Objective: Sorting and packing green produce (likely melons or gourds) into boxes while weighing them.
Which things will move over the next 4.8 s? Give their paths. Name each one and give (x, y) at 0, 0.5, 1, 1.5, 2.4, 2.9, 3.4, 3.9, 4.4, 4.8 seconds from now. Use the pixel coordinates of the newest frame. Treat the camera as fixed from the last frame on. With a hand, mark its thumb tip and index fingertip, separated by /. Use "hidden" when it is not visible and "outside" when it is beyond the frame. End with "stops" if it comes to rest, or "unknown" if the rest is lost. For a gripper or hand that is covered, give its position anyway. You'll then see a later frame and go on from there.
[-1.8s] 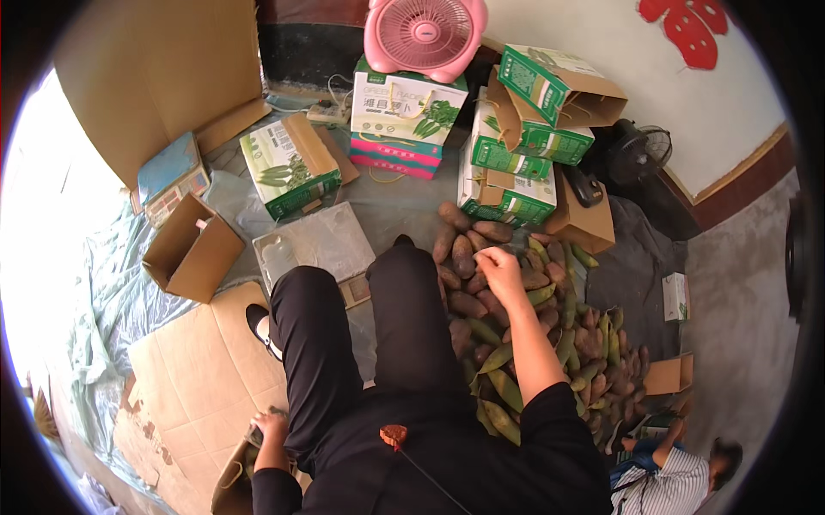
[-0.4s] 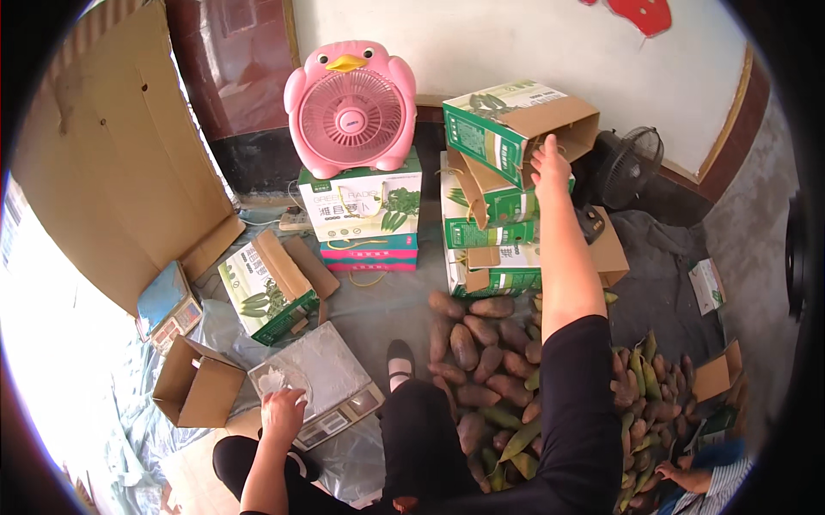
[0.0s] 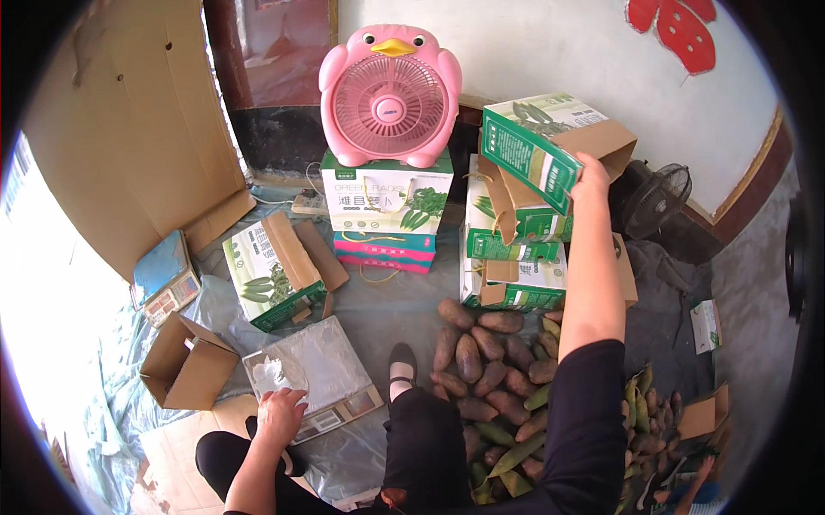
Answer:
green and white cardboard gift box: (554, 148) (503, 262) (277, 323) (283, 393) (289, 385) (288, 393) (281, 392) (280, 393) (287, 386) (290, 382)
plump pale green radish: hidden hidden hidden hidden (511, 479) (501, 477) (465, 379) (284, 375) (319, 389) (319, 389)
long green radish with thin root: (518, 454) (518, 454) (518, 454) (518, 454) (518, 454) (518, 454) (518, 454) (518, 454) (518, 454) (500, 451)
left hand: (303, 409)/(302, 398) (291, 414)/(290, 402) (266, 416)/(262, 402) (272, 432)/(268, 405) (269, 427)/(269, 412) (271, 427)/(274, 418) (273, 423)/(274, 413) (272, 423)/(276, 413) (265, 421)/(268, 411) (268, 421)/(268, 410)
right hand: (570, 148)/(570, 150) (557, 287)/(554, 267) (370, 364)/(362, 345) (344, 398)/(334, 382) (520, 478)/(526, 466) (509, 491)/(520, 473) (466, 401)/(471, 367) (313, 385)/(293, 360) (385, 352)/(378, 331) (486, 449)/(485, 444)

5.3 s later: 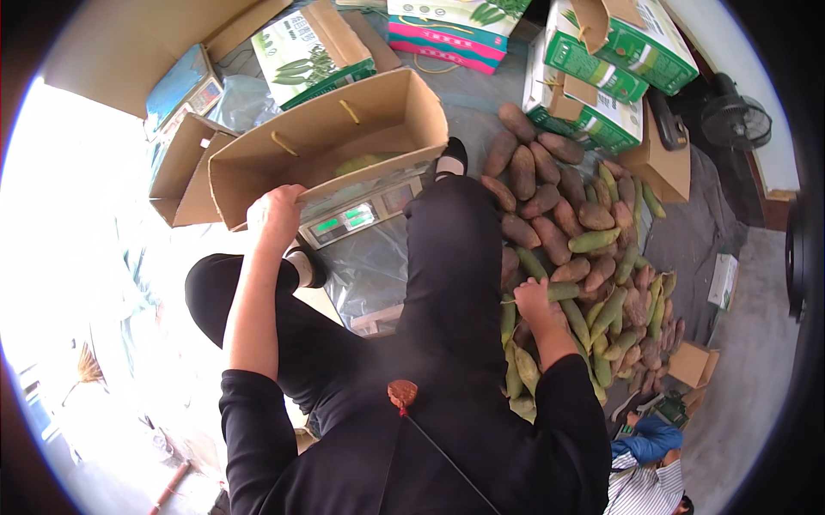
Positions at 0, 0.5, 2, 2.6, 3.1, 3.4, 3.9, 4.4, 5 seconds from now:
long green radish with thin root: (554, 292) (575, 269) (317, 163) stops
green radish with yellowish tip: (508, 319) (508, 319) (508, 319) (504, 318) (504, 329) (509, 325) (523, 323) (575, 161) (382, 145)
left hand: (297, 205)/(304, 194) (297, 205)/(308, 194) (291, 201)/(293, 185) (288, 203)/(289, 187) (293, 206)/(300, 197) (297, 208)/(305, 201) (297, 208)/(307, 200) (300, 209)/(306, 198) (294, 204)/(302, 193)
right hand: (521, 296)/(522, 297) (603, 256)/(602, 257) (569, 209)/(568, 201) (508, 304)/(509, 296) (507, 305)/(506, 293) (511, 306)/(512, 295) (523, 321)/(530, 304) (609, 199)/(630, 175) (464, 120)/(468, 105)

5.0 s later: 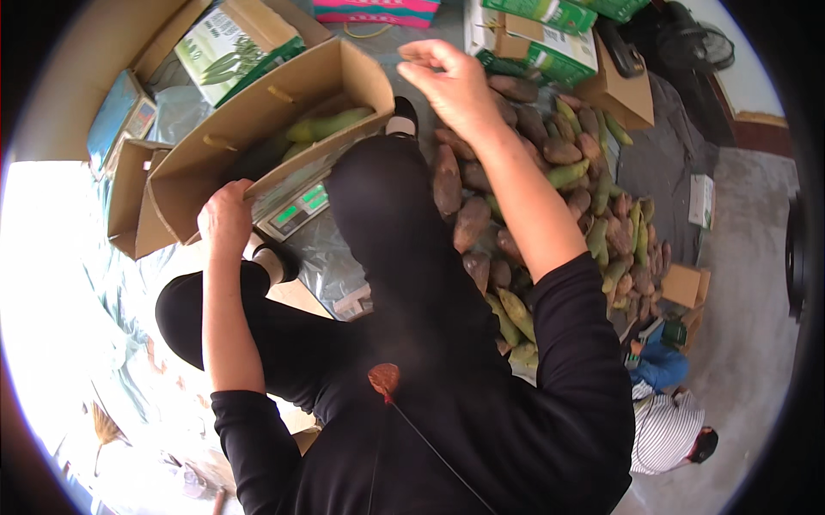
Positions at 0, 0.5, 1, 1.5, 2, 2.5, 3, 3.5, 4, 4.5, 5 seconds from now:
green radish with yellowish tip: (329, 125) (329, 125) (329, 125) (329, 125) (329, 125) (329, 125) (329, 125) (320, 116) (304, 119) stops
yellowish green radish: (517, 313) (517, 313) (503, 312) (504, 320) (537, 175) (272, 92) (293, 148) (308, 147) stops
left hand: (247, 198)/(253, 185) (243, 190)/(241, 177) (240, 194)/(238, 182) (252, 196)/(254, 186) (251, 195)/(256, 185) (257, 195)/(258, 186) (256, 199)/(264, 194) (255, 201)/(265, 192) (250, 198)/(259, 191) (245, 195)/(244, 180) (241, 190)/(238, 177)
right hand: (408, 72)/(410, 56) (531, 254)/(537, 247) (506, 308)/(510, 297) (504, 303)/(509, 287) (558, 188)/(583, 161) (294, 94)/(312, 46) (345, 128)/(344, 108) (362, 126)/(353, 111) (325, 95)/(307, 84) (530, 173)/(529, 161) (518, 320)/(520, 316)

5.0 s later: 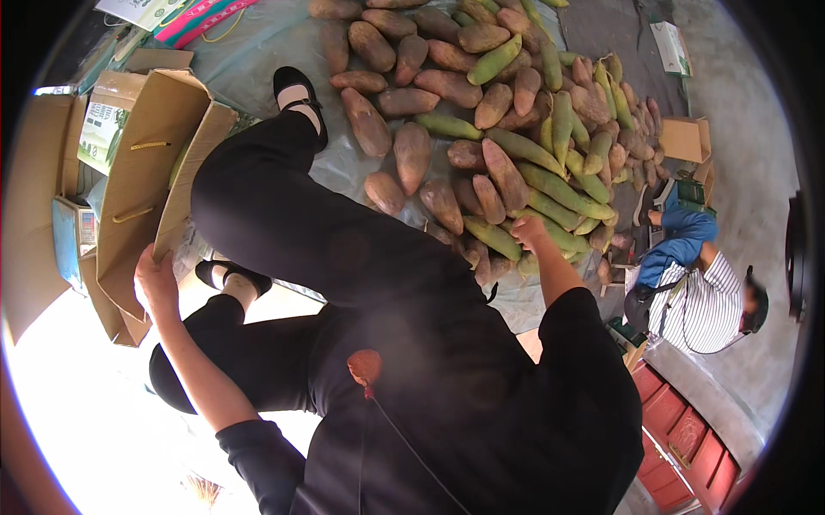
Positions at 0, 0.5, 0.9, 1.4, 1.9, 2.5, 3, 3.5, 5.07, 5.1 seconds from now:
green and white cardboard gift box: (161, 187) (161, 191) (163, 190) (157, 194) (162, 198) (165, 191) (164, 187) (161, 192) (152, 210) (151, 209)
reddish brown sweet potato: (504, 174) (502, 172) (503, 171) (402, 63) (161, 158) (169, 217) stops
thick green radish with long root: (492, 238) (492, 238) (492, 238) (492, 238) (492, 238) (492, 238) (492, 238) (482, 231) (124, 185) (129, 192)
left hand: (167, 254)/(160, 244) (167, 257)/(161, 248) (168, 255)/(161, 245) (175, 255)/(169, 246) (178, 253)/(181, 242) (171, 256)/(164, 242) (169, 252)/(164, 241) (170, 258)/(164, 251) (188, 271)/(172, 258) (188, 270)/(170, 255)
right hand: (511, 231)/(512, 226) (478, 188)/(486, 180) (487, 197)/(492, 179) (432, 69)/(442, 35) (142, 166)/(145, 123) (466, 112)/(470, 106) (490, 226)/(491, 218) (484, 244)/(490, 224) (133, 184)/(116, 148) (136, 195)/(122, 161)

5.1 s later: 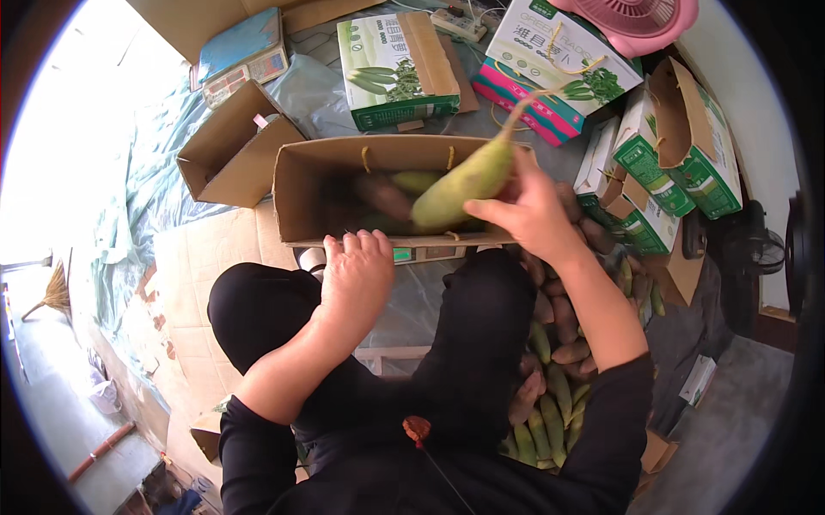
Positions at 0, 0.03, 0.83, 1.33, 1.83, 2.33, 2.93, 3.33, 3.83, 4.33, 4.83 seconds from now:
green and white cardboard gift box: (402, 192) (404, 191) (400, 191) (398, 193) (406, 189) (428, 198) (417, 187) (416, 191) (404, 188) (416, 187) (416, 188)
thick green radish with long root: (464, 184) (449, 185) (410, 169) (390, 170) (445, 191) stops
left hand: (366, 263)/(367, 238) (369, 263)/(370, 234) (377, 268)/(377, 232) (384, 272)/(376, 234) (371, 256)/(369, 226) (377, 246)/(379, 215) (370, 243)/(364, 211) (364, 246)/(360, 211) (360, 248)/(356, 213) (368, 246)/(366, 212) (375, 258)/(371, 232)
right hand: (483, 208)/(494, 160) (462, 205)/(472, 162) (411, 188)/(413, 148) (392, 191)/(393, 145) (477, 191)/(476, 148) (582, 354)/(588, 348) (551, 411)/(562, 411) (552, 418)/(568, 420) (544, 415)/(564, 414) (547, 418)/(564, 418) (552, 415)/(558, 417)

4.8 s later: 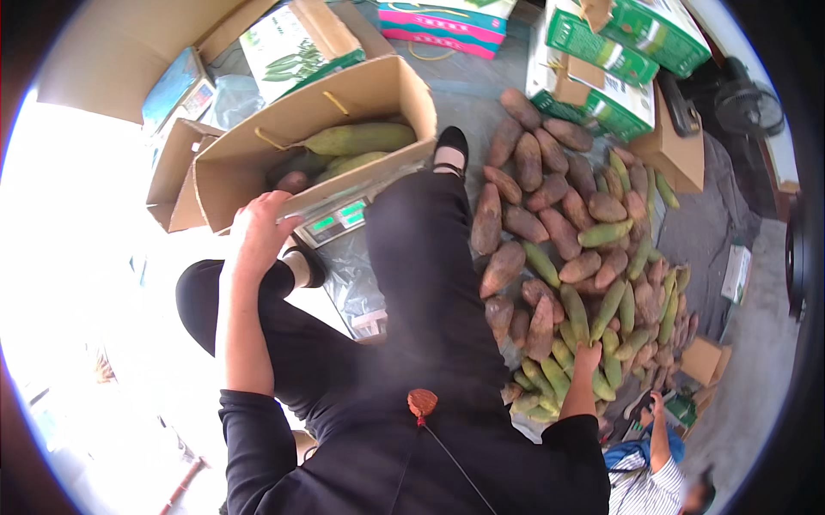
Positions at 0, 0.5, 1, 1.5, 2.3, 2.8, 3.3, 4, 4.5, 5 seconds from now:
green and white cardboard gift box: (314, 144) (308, 146) (303, 149) (318, 142) (321, 140) (317, 137) (309, 140) (297, 152) (298, 158) (298, 162)
long dark green radish: (575, 313) (592, 290) (415, 124) (297, 159) stops
short green radish: (540, 264) (540, 264) (540, 264) (540, 264) (540, 264) (532, 253) (554, 254) (440, 46) (337, 148) (337, 148)
left hand: (298, 220)/(288, 199) (293, 231)/(279, 201) (297, 233)/(281, 204) (284, 224)/(275, 194) (273, 201)/(269, 184) (282, 203)/(275, 200) (289, 204)/(280, 202) (289, 204)/(281, 196) (288, 199)/(280, 194) (290, 195)/(282, 192)
right hand: (582, 343)/(590, 343) (608, 316)/(606, 319) (482, 147)/(476, 124) (502, 180)/(501, 169) (547, 282)/(552, 280) (539, 265)/(545, 249) (549, 272)/(566, 254) (445, 84)/(456, 19) (445, 118)/(447, 83) (524, 291)/(522, 283)

